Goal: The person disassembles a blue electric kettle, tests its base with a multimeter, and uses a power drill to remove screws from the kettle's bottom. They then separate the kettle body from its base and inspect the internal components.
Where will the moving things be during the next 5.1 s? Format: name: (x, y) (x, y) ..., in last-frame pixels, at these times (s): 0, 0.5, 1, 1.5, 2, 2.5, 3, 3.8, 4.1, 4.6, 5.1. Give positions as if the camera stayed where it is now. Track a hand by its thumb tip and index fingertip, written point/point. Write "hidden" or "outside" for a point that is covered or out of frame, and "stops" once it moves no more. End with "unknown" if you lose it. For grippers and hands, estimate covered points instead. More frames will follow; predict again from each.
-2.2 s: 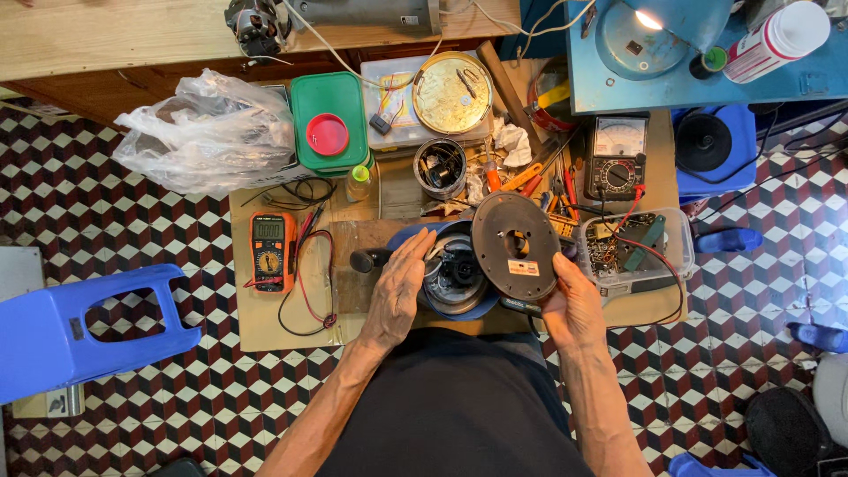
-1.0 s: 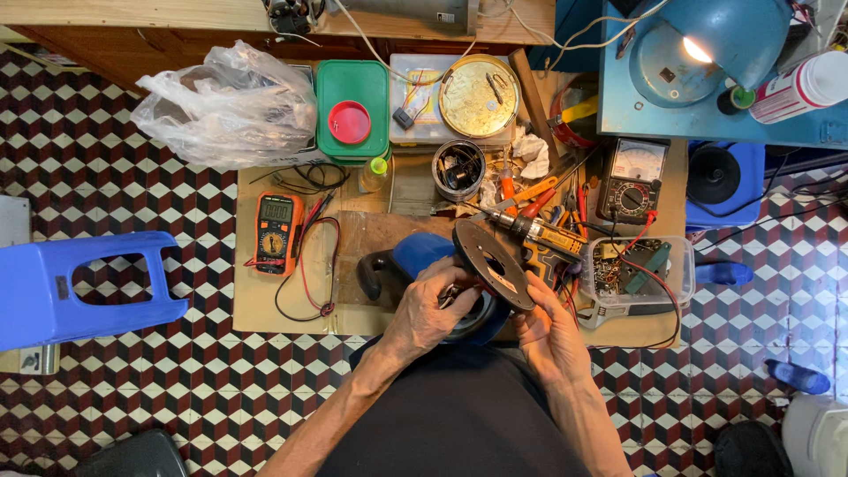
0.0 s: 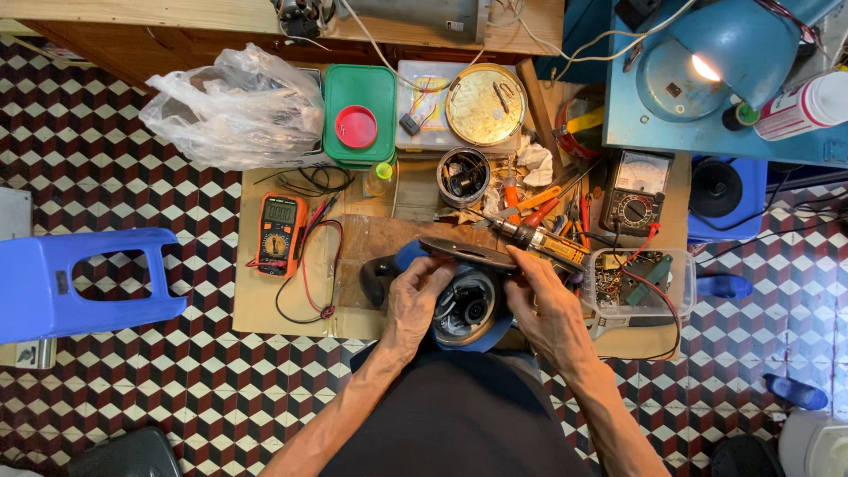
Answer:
black round kettle bottom cover: (468, 253) (459, 244) (458, 255) (501, 201) (518, 266) (530, 256) (537, 237) (560, 262) (546, 264) (523, 288) (530, 309)
blue electric kettle: (456, 297) (458, 294) (456, 296) (456, 291) (458, 310) (478, 308) stops
left hand: (447, 266)/(452, 265) (442, 257)/(450, 261) (445, 260)/(440, 273) (458, 274)/(457, 267) (427, 247)/(443, 249) (515, 274)/(488, 211) (538, 229)/(504, 194) (523, 237)/(514, 210) (516, 246)/(520, 243) (491, 262)/(504, 260) (495, 258)/(507, 251)
right hand: (508, 287)/(512, 245) (490, 253)/(490, 230) (478, 286)/(479, 266) (528, 234)/(533, 224) (565, 270)/(553, 276) (558, 293)/(551, 275) (553, 267)/(551, 255) (576, 301)/(582, 282) (559, 312)/(574, 286) (598, 282)/(585, 257) (564, 281)/(552, 265)

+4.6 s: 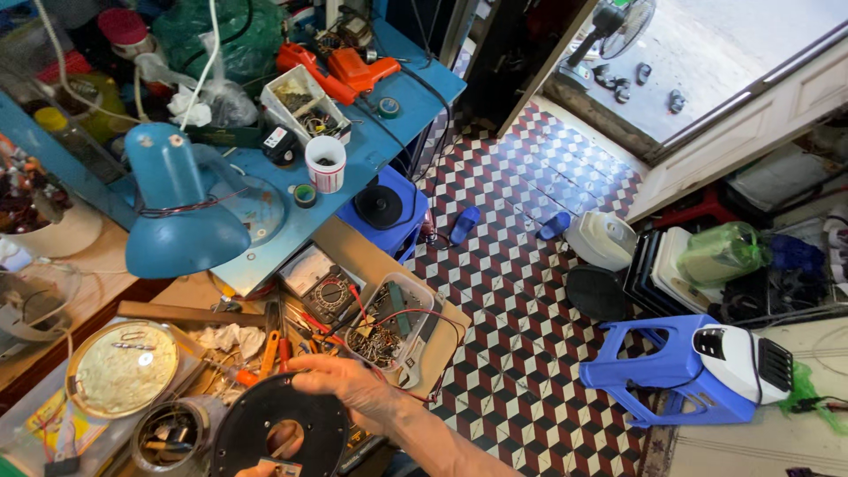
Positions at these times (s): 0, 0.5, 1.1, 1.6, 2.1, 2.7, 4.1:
black round kettle bottom cover: (281, 435) (290, 448) (269, 411) (271, 408) (239, 402) (162, 393) (77, 365)
left hand: (259, 432)/(278, 409) (245, 436)/(260, 411) (236, 415)/(245, 390) (249, 407)/(255, 391) (235, 404)/(241, 387) (141, 414)/(150, 397) outside
right hand: (303, 379)/(288, 366) (282, 407)/(272, 401) (307, 341)/(285, 352) (299, 342)/(282, 349) (250, 395)/(243, 381) (215, 413)/(190, 374) (302, 435)/(290, 427)

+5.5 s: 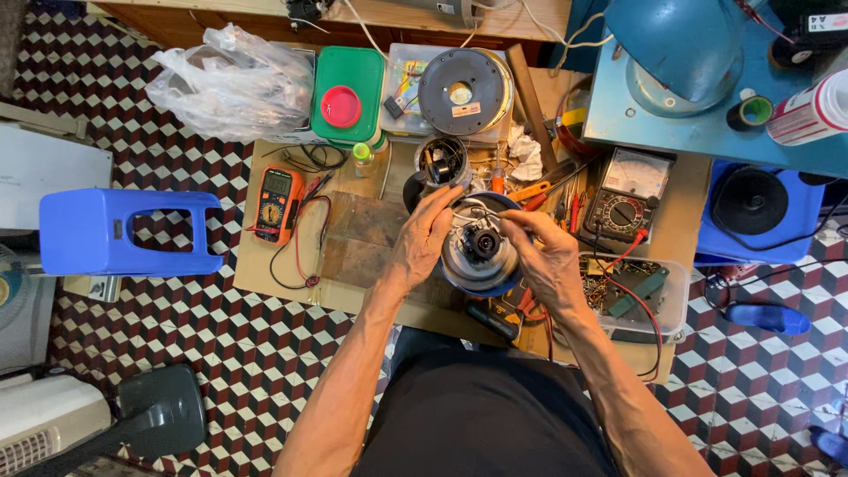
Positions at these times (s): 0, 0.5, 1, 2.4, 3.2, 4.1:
blue electric kettle: (482, 244) (474, 245) (469, 243) (476, 245) (472, 225) (472, 232)
left hand: (449, 212)/(458, 189) (439, 213)/(444, 195) (434, 249)/(426, 218) (446, 246)/(450, 221) (430, 230)/(426, 201) (426, 235)/(427, 207)
right hand: (504, 232)/(504, 218) (507, 215)/(501, 204) (503, 215)/(499, 203) (514, 213)/(511, 203) (501, 190)/(497, 184) (503, 198)/(500, 192)

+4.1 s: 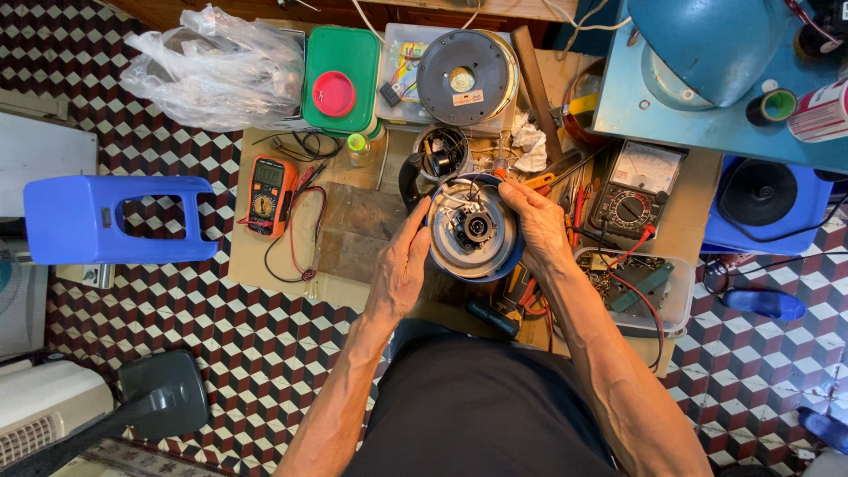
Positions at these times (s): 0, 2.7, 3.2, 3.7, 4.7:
blue electric kettle: (474, 228) (340, 299) (419, 382) (431, 440) (377, 417)
left hand: (425, 229)/(426, 199) (270, 368)/(289, 331) (345, 409)/(352, 363) (358, 468)/(368, 407) (296, 430)/(317, 380)
right hand: (505, 187)/(502, 180) (355, 225)/(357, 212) (437, 328)/(436, 307) (447, 400)/(442, 374) (390, 393)/(389, 367)

